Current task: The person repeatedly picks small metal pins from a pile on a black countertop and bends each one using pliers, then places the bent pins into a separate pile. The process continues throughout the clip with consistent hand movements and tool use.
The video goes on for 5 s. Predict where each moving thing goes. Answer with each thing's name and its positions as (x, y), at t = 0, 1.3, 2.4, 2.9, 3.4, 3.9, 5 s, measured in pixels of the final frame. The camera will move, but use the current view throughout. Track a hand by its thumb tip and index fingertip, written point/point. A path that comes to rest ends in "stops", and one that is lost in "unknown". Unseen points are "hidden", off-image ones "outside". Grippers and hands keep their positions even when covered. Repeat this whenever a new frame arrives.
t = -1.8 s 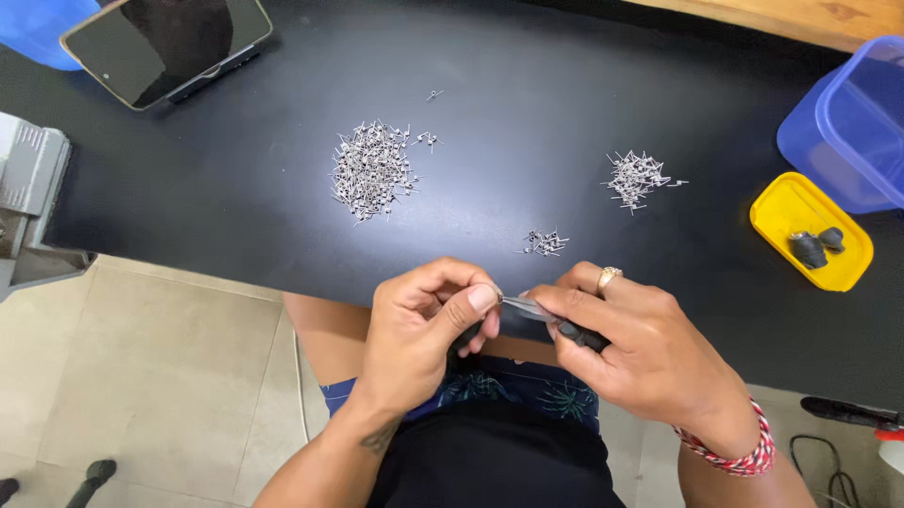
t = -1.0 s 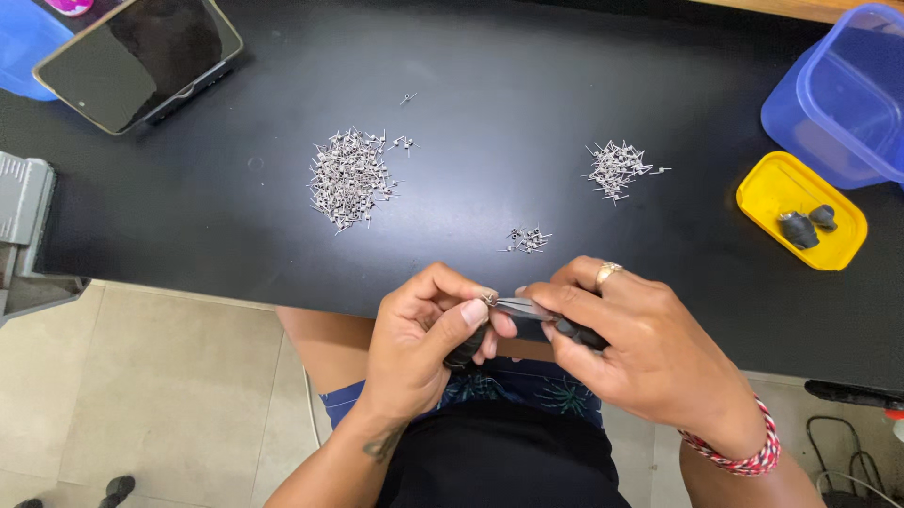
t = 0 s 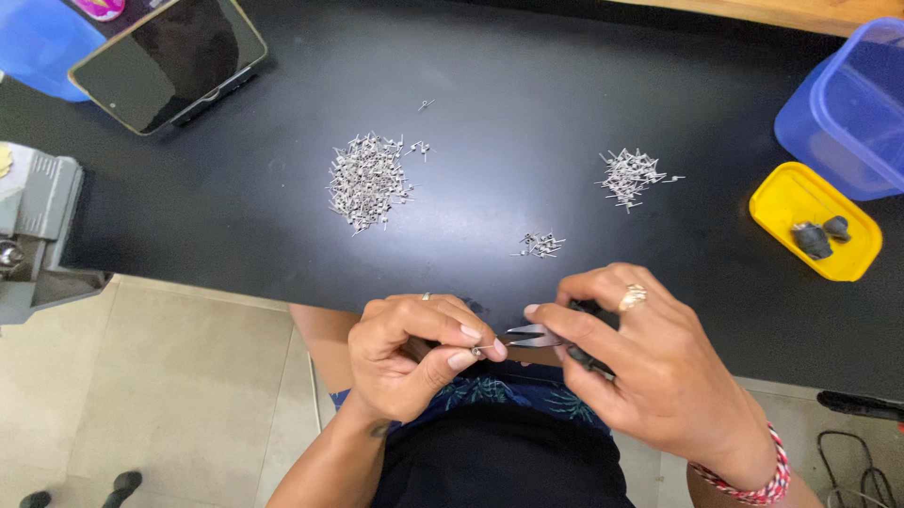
black-handled pliers: (562, 340) (581, 263) (541, 297) (537, 307) (546, 318) (564, 313) (580, 281)
black-handled needle tool: (428, 347) (462, 308) (447, 328) (450, 325) (457, 323) (454, 328) (348, 252)
small metal pin: hidden (518, 280) (469, 272) (480, 285) (488, 301) (485, 297) (448, 178)
left hand: (474, 345)/(469, 341) (495, 300)/(498, 282) (462, 281)/(474, 276) (468, 278)/(471, 292) (485, 315)/(464, 320) (481, 307)/(475, 265) (361, 205)/(360, 226)
right hand: (560, 342)/(537, 314) (531, 278)/(557, 273) (544, 303)/(519, 275) (541, 308)/(506, 294) (548, 322)/(518, 305) (568, 319)/(533, 293) (589, 290)/(570, 278)

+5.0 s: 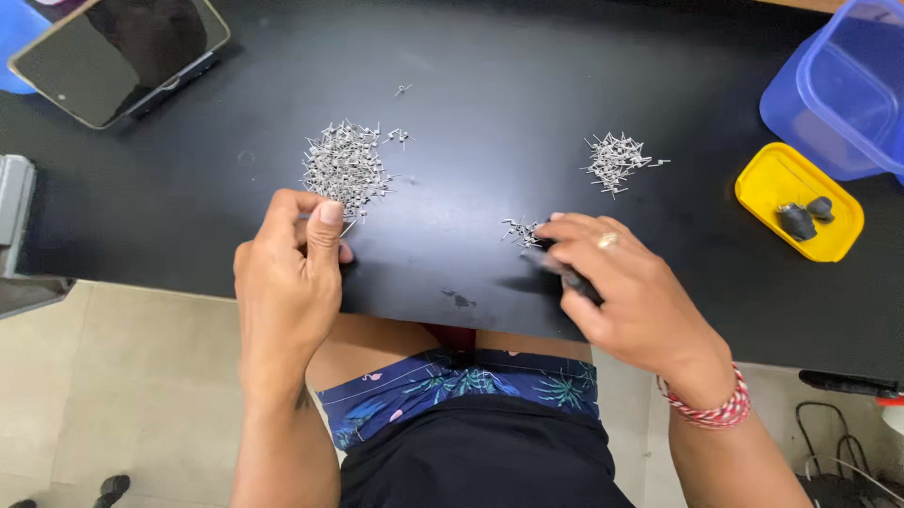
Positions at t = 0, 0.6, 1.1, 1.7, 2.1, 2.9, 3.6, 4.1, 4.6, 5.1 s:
black-handled pliers: (565, 272) (571, 272) (607, 268) (585, 295) (567, 299) (566, 317) (603, 301) (571, 255) (593, 282) (558, 300)
black-handled needle tool: (322, 251) (468, 296) (495, 309) (481, 318) (480, 330) (470, 309) (467, 330) (397, 264) (496, 318) (470, 327)
small metal pin: hidden (533, 260) (549, 289) (511, 268) (514, 274) (510, 290) (492, 286) hidden hidden hidden
small metal pin: hidden hidden hidden hidden hidden hidden hidden hidden (535, 297) (495, 274)
left hand: (333, 201)/(335, 222) (488, 287)/(504, 270) (533, 299)/(545, 290) (500, 273)/(509, 273) (506, 285)/(515, 276) (513, 307)/(499, 289) (482, 294)/(485, 289) (416, 270)/(416, 238) (529, 316)/(520, 288) (483, 284)/(494, 278)
right hand: (574, 281)/(554, 269) (579, 270)/(561, 263) (549, 286)/(562, 276) (571, 302)/(560, 282) (566, 304)/(542, 283) (573, 326)/(546, 302) (595, 311)/(584, 291) (590, 259)/(571, 248) (547, 299)/(582, 297) (562, 307)/(531, 282)

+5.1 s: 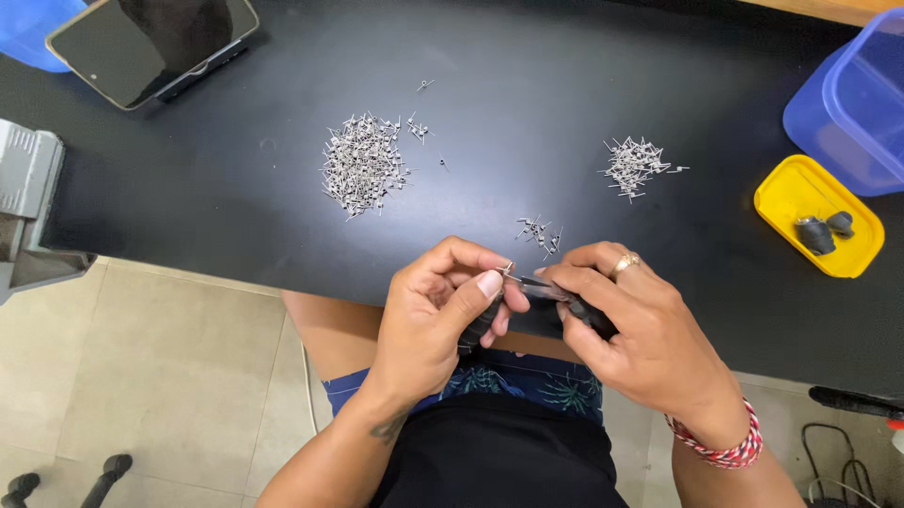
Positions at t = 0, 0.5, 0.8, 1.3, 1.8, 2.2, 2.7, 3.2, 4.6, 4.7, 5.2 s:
black-handled pliers: (569, 299) (557, 317) (566, 310) (569, 320) (571, 316) (563, 333) (575, 314) (557, 318) (538, 350) (536, 353) (624, 272)
black-handled needle tool: (480, 320) (473, 325) (473, 322) (483, 348) (466, 317) (456, 328) (464, 338) (472, 343) (429, 346) (427, 347) (340, 253)
small metal pin: (508, 270) (507, 291) (515, 281) (514, 298) (512, 296) (509, 316) (492, 290) (502, 301) (480, 352) (478, 356) hidden
left hand: (496, 278)/(507, 273) (495, 276)/(498, 295) (511, 299)/(506, 289) (508, 314)/(495, 311) (503, 303)/(501, 297) (499, 316)/(503, 317) (479, 291)/(484, 290) (490, 306)/(498, 302) (474, 350)/(472, 343) (474, 355)/(468, 350) (381, 230)/(360, 212)
right hand: (573, 306)/(543, 280) (567, 322)/(537, 305) (571, 316)/(548, 296) (579, 328)/(544, 305) (576, 322)/(550, 291) (578, 335)/(543, 317) (578, 321)/(548, 292) (563, 321)/(534, 301) (538, 347)/(521, 321) (541, 352)/(518, 325) (615, 276)/(611, 261)

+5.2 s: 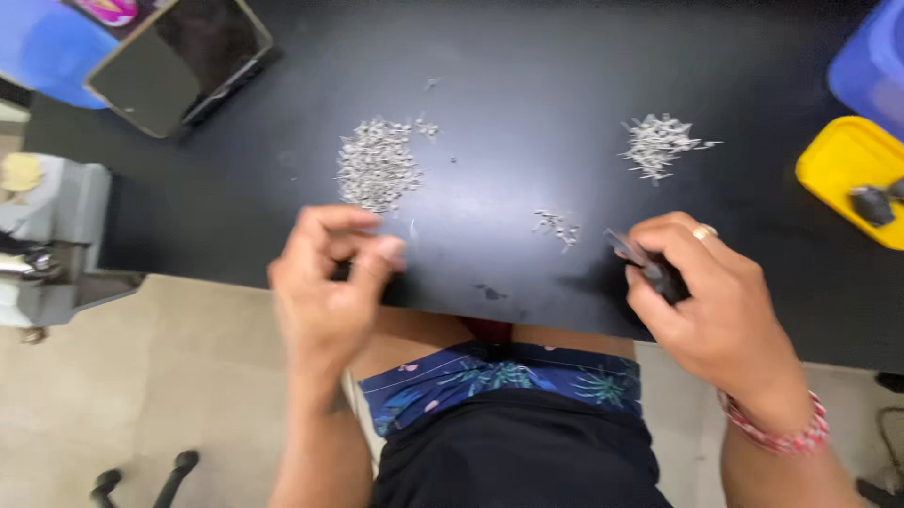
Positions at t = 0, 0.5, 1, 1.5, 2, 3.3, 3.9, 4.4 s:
black-handled pliers: (647, 264) (577, 264) (578, 272) (617, 264) (593, 291) (567, 312) (584, 308) (566, 314)
black-handled needle tool: (353, 264) (444, 271) (479, 299) (508, 306) (488, 317) (480, 340) (465, 316) (460, 324)
small metal pin: hidden (531, 253) (533, 268) (558, 282) (512, 267) (509, 292) (503, 290) (511, 302)
left hand: (391, 238)/(370, 222) (456, 279)/(463, 253) (503, 292)/(515, 279) (542, 299)/(533, 282) (500, 276)/(509, 272) (507, 309)/(488, 314) (507, 299)/(498, 279) (503, 308)/(504, 303)
right hand: (637, 268)/(632, 254) (598, 267)/(570, 256) (600, 264)/(570, 261) (573, 281)/(592, 272) (572, 308)/(566, 276) (571, 319)/(540, 298) (587, 315)/(554, 287) (575, 311)/(546, 290)

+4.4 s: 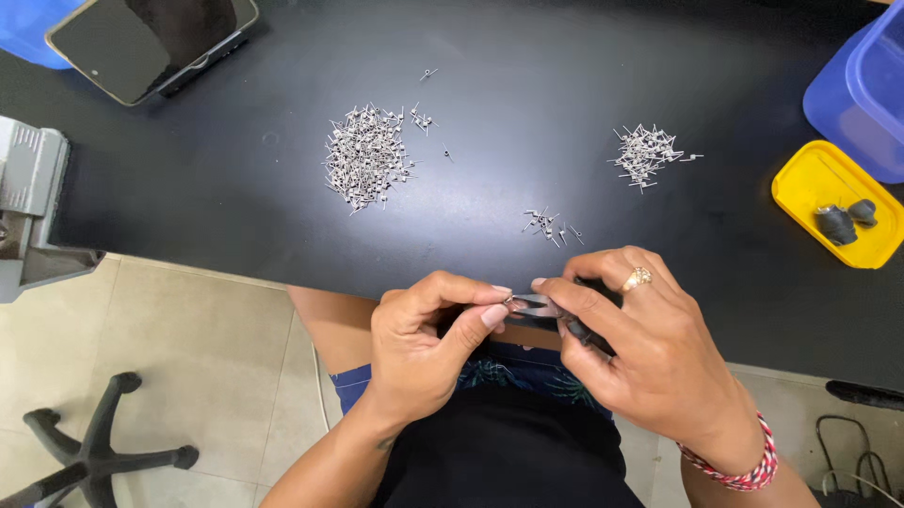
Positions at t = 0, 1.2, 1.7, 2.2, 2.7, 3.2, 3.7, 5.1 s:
black-handled pliers: (561, 313) (550, 312) (546, 335) (618, 291) (581, 238) (639, 259) (607, 290) (565, 311)
black-handled needle tool: (455, 319) (467, 340) (460, 352) (438, 328) (438, 267) (497, 316) (484, 318) (465, 321)
small metal pin: (507, 299) (495, 296) (489, 321) (463, 285) hidden hidden hidden hidden
small metal pin: hidden hidden hidden hidden (537, 216) (561, 294) (514, 272) (511, 285)
left hand: (499, 305)/(500, 299) (483, 300)/(489, 296) (481, 310)/(483, 305) (449, 292)/(457, 280) (453, 282)/(454, 249) (542, 304)/(548, 294) (501, 281)/(513, 273) (502, 300)/(498, 287)
right hand: (569, 312)/(542, 289) (562, 317)/(527, 294) (552, 340)/(521, 321) (607, 300)/(600, 281) (590, 243)/(580, 231) (574, 294)/(612, 265) (575, 301)/(568, 281) (572, 323)/(539, 298)

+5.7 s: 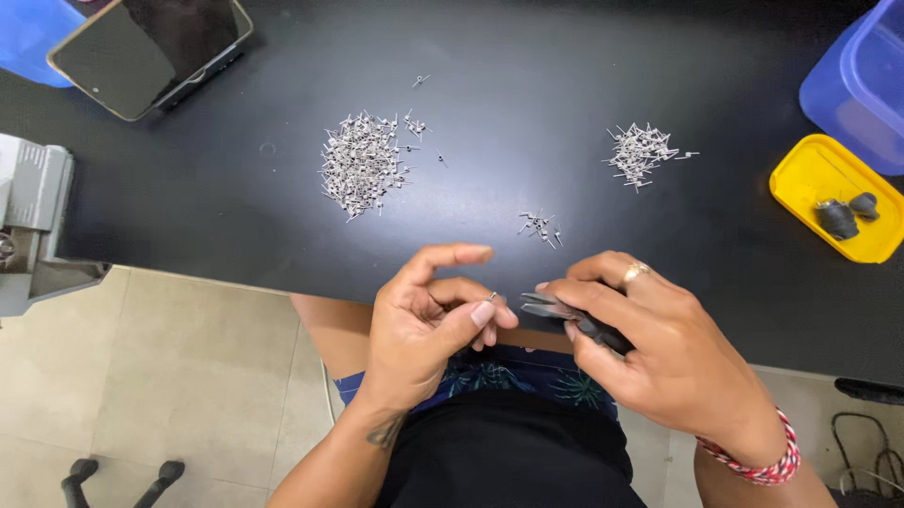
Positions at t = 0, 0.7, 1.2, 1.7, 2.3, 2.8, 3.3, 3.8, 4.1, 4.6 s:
black-handled pliers: (573, 313) (550, 329) (596, 247) (588, 245) (591, 271) (553, 291) (556, 302) (546, 336) (554, 317) (597, 245)
black-handled needle tool: (459, 332) (437, 331) (335, 245) (472, 297) (482, 301) (469, 322) (459, 302) (454, 358) (463, 339) (356, 263)
small metal pin: (493, 296) (492, 323) hidden hidden hidden hidden hidden hidden hidden hidden
small metal pin: hidden hidden hidden hidden (528, 282) (498, 268) (498, 272) (492, 326) (491, 300) hidden
left hand: (489, 304)/(485, 260) (483, 325)/(483, 322) (346, 191)/(350, 205) (505, 290)/(518, 271) (513, 287)/(521, 277) (484, 276)/(495, 273) (500, 294)/(493, 266) (486, 312)/(520, 295) (477, 304)/(486, 300) (375, 245)/(350, 167)
right hand: (580, 323)/(543, 294) (559, 320)/(528, 306) (603, 255)/(589, 244) (563, 249)/(561, 243) (556, 283)/(555, 266) (556, 300)/(523, 273) (561, 315)/(534, 285) (544, 338)/(521, 329) (566, 321)/(527, 297) (591, 247)/(584, 244)

